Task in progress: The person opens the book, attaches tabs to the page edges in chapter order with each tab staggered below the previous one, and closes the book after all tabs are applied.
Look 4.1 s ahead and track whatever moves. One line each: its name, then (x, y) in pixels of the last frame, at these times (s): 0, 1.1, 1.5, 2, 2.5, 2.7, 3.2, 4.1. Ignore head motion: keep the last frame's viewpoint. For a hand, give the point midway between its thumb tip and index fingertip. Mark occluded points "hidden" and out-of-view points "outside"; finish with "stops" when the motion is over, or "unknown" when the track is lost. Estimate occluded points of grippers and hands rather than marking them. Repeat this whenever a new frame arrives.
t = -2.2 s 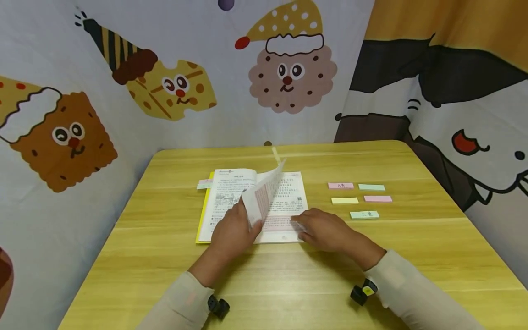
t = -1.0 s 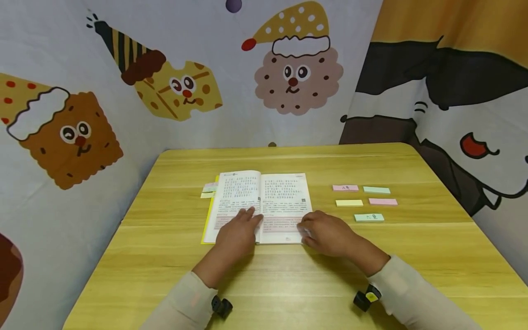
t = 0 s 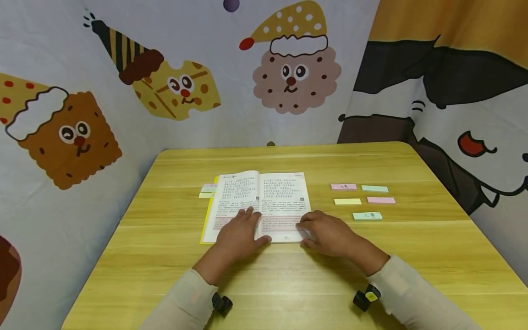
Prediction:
left hand: (265, 227) (266, 227) (263, 220) (246, 203) (253, 210) (259, 221) (258, 228) (270, 234)
right hand: (302, 237) (296, 222) (295, 209) (299, 225) (303, 229) (306, 229) (307, 233) (299, 218)

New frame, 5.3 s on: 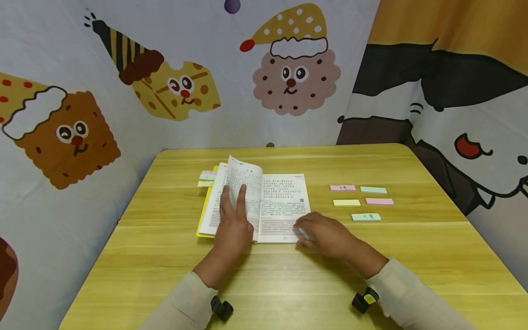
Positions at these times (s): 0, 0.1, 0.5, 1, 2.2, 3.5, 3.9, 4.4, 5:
left hand: (245, 205) (245, 205) (252, 213) (257, 227) (266, 231) (252, 207) (262, 215) (265, 219) (271, 225)
right hand: (298, 237) (298, 238) (298, 239) (300, 242) (293, 224) (299, 241) (301, 240) (302, 237) (299, 225)

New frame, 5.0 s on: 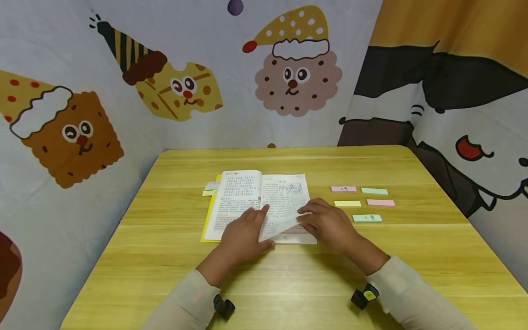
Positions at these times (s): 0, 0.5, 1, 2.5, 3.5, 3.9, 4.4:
left hand: (272, 225) (264, 210) (249, 203) (266, 233) stops
right hand: (300, 225) (297, 220) (299, 240) (323, 229) (362, 217) stops

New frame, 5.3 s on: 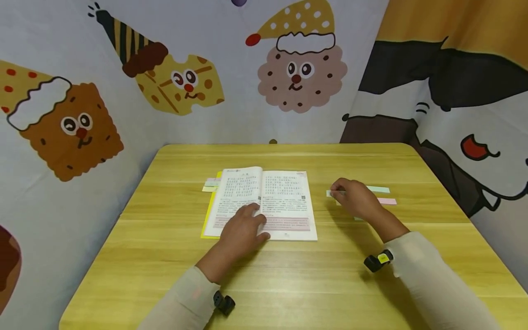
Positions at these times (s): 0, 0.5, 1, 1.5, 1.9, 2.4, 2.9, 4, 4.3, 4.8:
green sticky tab with writing: (337, 193) (319, 192) (314, 192) (313, 192) (313, 192) (313, 193) hidden (315, 194) (315, 194) (295, 176)
right hand: (334, 194) (317, 191) (310, 191) (309, 193) (308, 194) (308, 195) (306, 197) (321, 245) (326, 243) (304, 234)

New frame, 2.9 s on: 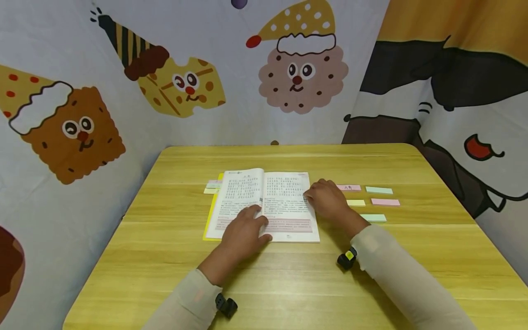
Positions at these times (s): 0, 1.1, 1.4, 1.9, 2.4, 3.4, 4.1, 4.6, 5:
green sticky tab with writing: hidden (317, 196) (317, 196) (298, 178) (276, 158) (213, 192) stops
left hand: (269, 232) (274, 236) (273, 234) (268, 215) (258, 203) (263, 224) (266, 231) stops
right hand: (308, 198) (323, 247) (328, 245) (306, 236) (305, 239) unknown

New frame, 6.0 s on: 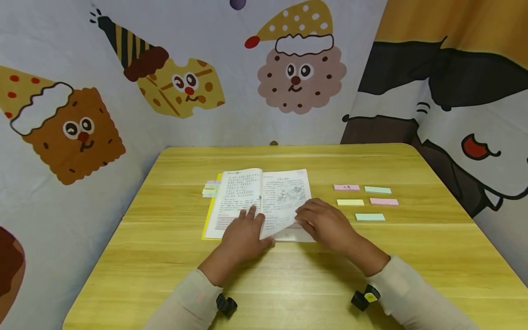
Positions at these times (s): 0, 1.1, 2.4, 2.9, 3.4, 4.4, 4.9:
left hand: (269, 230) (245, 201) (269, 225) (272, 230) (266, 217) (246, 201) (249, 203)
right hand: (299, 223) (301, 237) (308, 233) (300, 221) (299, 214) (305, 238) (305, 238)

